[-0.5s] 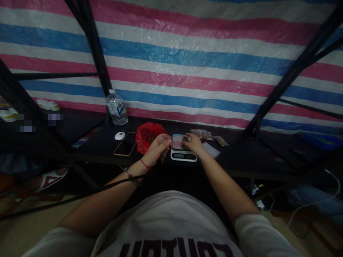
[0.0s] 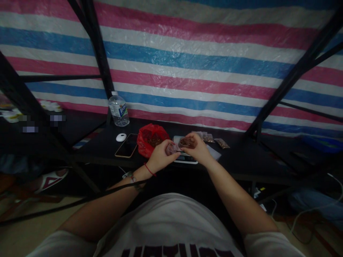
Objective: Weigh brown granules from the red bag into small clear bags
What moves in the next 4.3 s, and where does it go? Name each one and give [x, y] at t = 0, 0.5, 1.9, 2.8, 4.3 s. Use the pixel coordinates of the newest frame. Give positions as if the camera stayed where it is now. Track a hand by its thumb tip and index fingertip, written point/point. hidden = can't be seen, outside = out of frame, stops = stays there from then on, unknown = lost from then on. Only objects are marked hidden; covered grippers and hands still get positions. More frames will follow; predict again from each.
small clear zip bag: [171, 149] [177, 152] [172, 161] [178, 152] [178, 156]
left hand: [179, 153]/[175, 146] [183, 159]/[179, 152] [171, 147]/[182, 158] [175, 145]/[174, 145] [175, 148]/[174, 148]
right hand: [181, 148]/[184, 136] [182, 155]/[178, 145] [180, 155]/[180, 156] [182, 145]/[183, 146] [180, 149]/[181, 149]

